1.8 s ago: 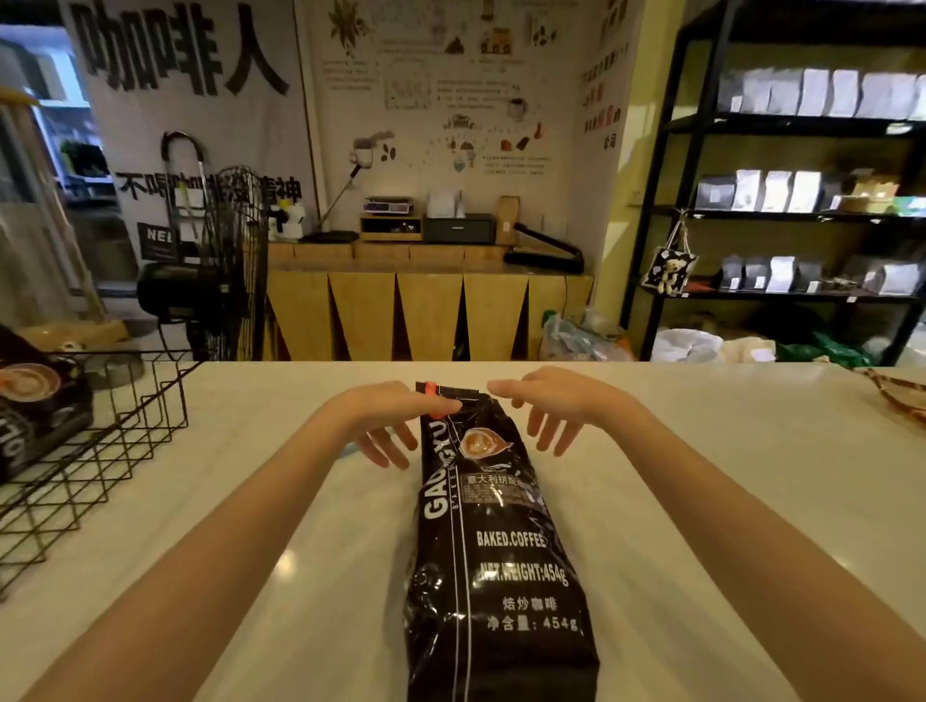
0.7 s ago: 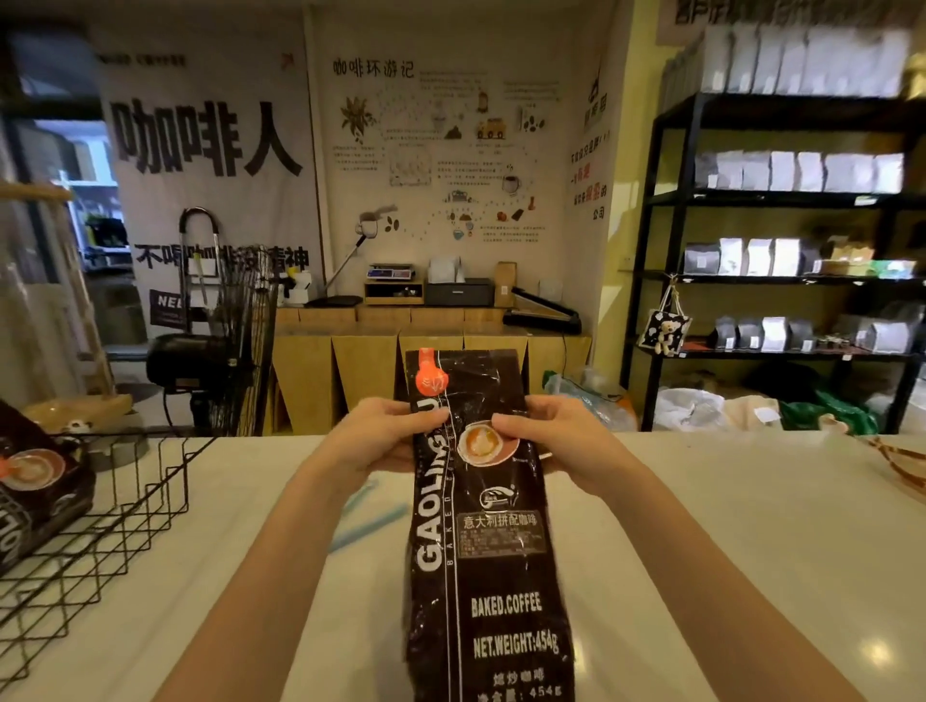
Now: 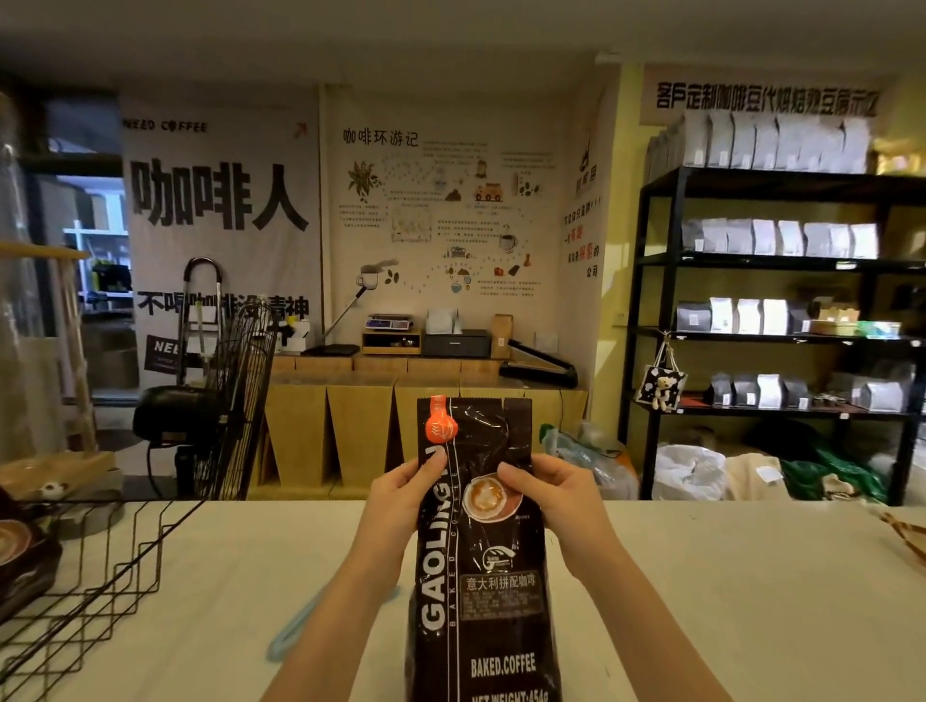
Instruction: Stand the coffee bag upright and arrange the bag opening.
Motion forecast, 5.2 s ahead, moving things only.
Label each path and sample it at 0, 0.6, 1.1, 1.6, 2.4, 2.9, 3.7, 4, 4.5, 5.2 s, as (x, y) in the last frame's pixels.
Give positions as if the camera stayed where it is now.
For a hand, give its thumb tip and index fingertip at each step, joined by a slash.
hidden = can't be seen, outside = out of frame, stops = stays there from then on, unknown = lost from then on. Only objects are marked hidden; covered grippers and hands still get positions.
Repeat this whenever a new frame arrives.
dark brown coffee bag: (483, 573) (495, 584) (504, 585) (506, 574) (484, 578) stops
left hand: (451, 458)/(461, 460) (503, 528)/(488, 513) (504, 490)/(500, 484) (495, 487)/(504, 490) (498, 514)/(492, 492) (504, 522)/(481, 489) (479, 470)/(480, 478) (471, 465)/(477, 472) (580, 414)/(540, 403) (541, 361)/(516, 375)
right hand: (496, 471)/(495, 464) (412, 452)/(404, 404) (400, 408)/(446, 435) (433, 410)/(460, 434) (453, 402)/(489, 420) (451, 389)/(510, 426) (515, 502)/(501, 489) (520, 499)/(501, 492) (521, 505)/(508, 481) (515, 511)/(512, 516)

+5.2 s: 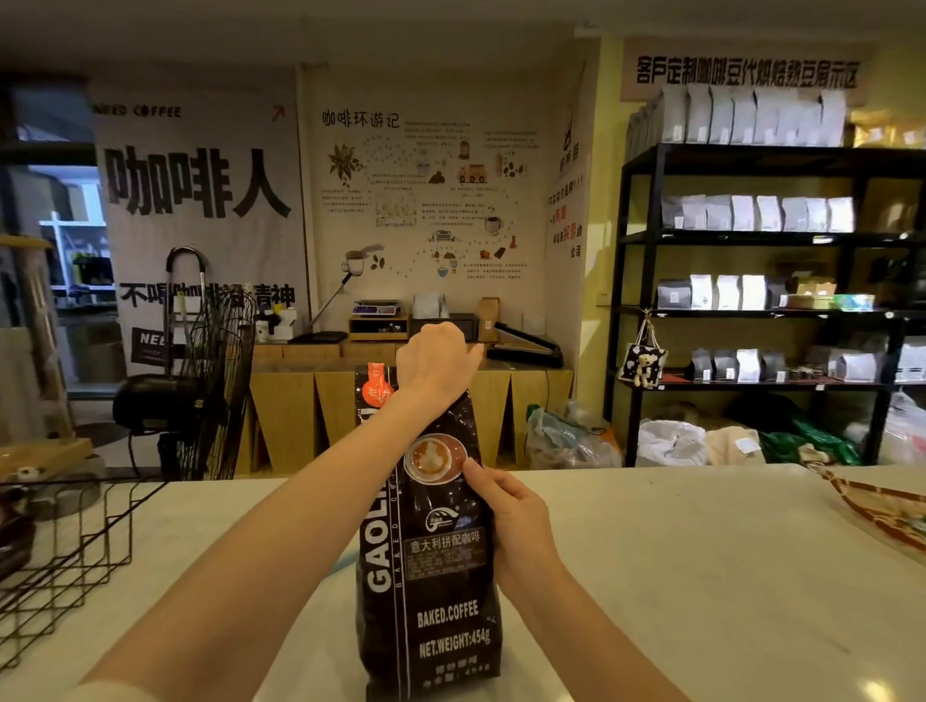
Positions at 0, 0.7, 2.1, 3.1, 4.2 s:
dark brown coffee bag: (428, 531) (417, 530) (424, 547) (425, 562) (422, 564)
left hand: (484, 333)/(464, 348) (408, 380)/(365, 350) (390, 411)/(422, 431) (409, 470)/(411, 435) (402, 436)/(417, 445)
right hand: (454, 472)/(452, 477) (451, 474)/(444, 464) (440, 441)/(438, 439) (468, 460)/(465, 423) (463, 441)/(453, 415)

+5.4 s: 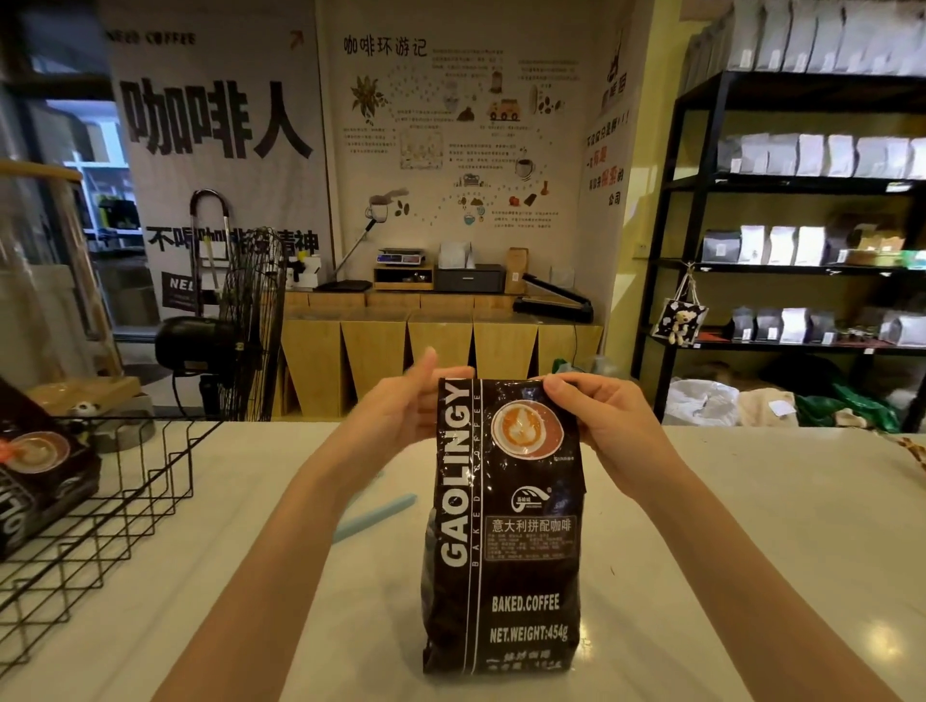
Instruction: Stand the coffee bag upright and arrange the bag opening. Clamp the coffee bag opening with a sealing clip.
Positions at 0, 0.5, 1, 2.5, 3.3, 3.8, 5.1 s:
light blue sealing clip: (365, 517) (355, 515) (391, 391) (537, 412) (528, 409) (531, 408) (617, 410)
left hand: (445, 359)/(485, 378) (361, 532)/(353, 514) (377, 405)/(388, 404) (511, 416)/(498, 371) (499, 411)/(493, 379) (495, 411)/(484, 384) (588, 408)/(589, 388)
right hand: (543, 381)/(527, 388) (538, 378)/(526, 385) (541, 377)/(530, 386) (557, 386)/(535, 390) (569, 380)/(541, 348) (572, 412)/(564, 407) (587, 412)/(565, 403)

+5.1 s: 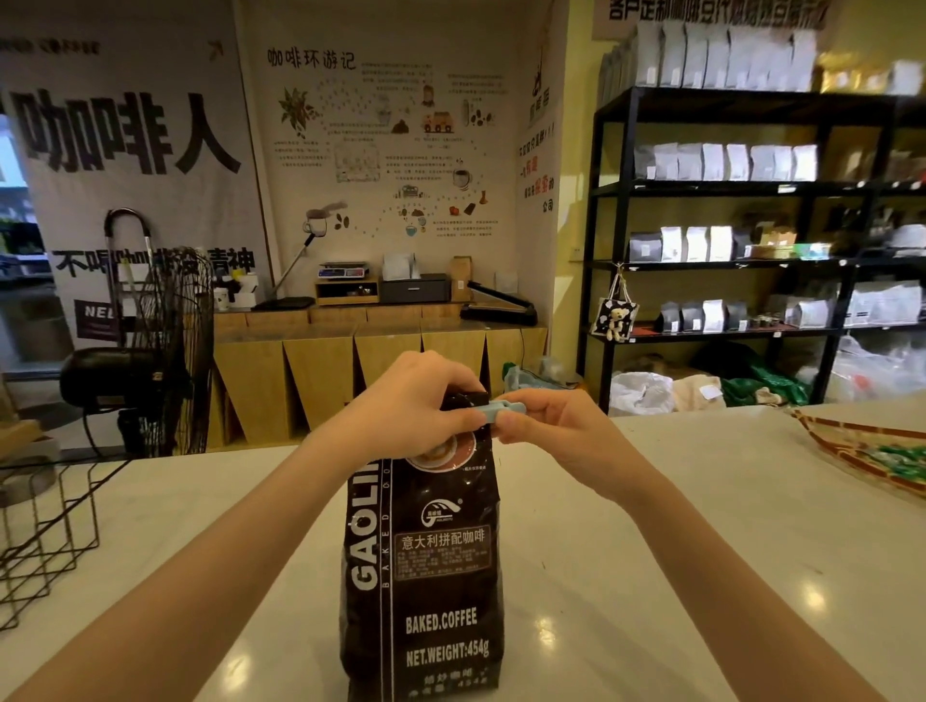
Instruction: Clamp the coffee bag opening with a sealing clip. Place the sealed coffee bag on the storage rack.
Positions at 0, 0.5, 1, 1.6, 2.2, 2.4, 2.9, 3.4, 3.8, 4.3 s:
dark brown coffee bag: (422, 547) (421, 546) (418, 546) (380, 530) outside outside outside outside outside outside
light blue sealing clip: (486, 412) (460, 416) (423, 419) (366, 409) outside outside outside outside outside outside
left hand: (495, 411)/(499, 392) (489, 406)/(487, 388) (421, 459)/(345, 387) (359, 497)/(355, 476) outside outside outside outside outside outside
right hand: (495, 415)/(474, 408) (486, 415)/(471, 400) (486, 413)/(471, 405) (407, 523)/(407, 495) outside outside outside outside outside outside

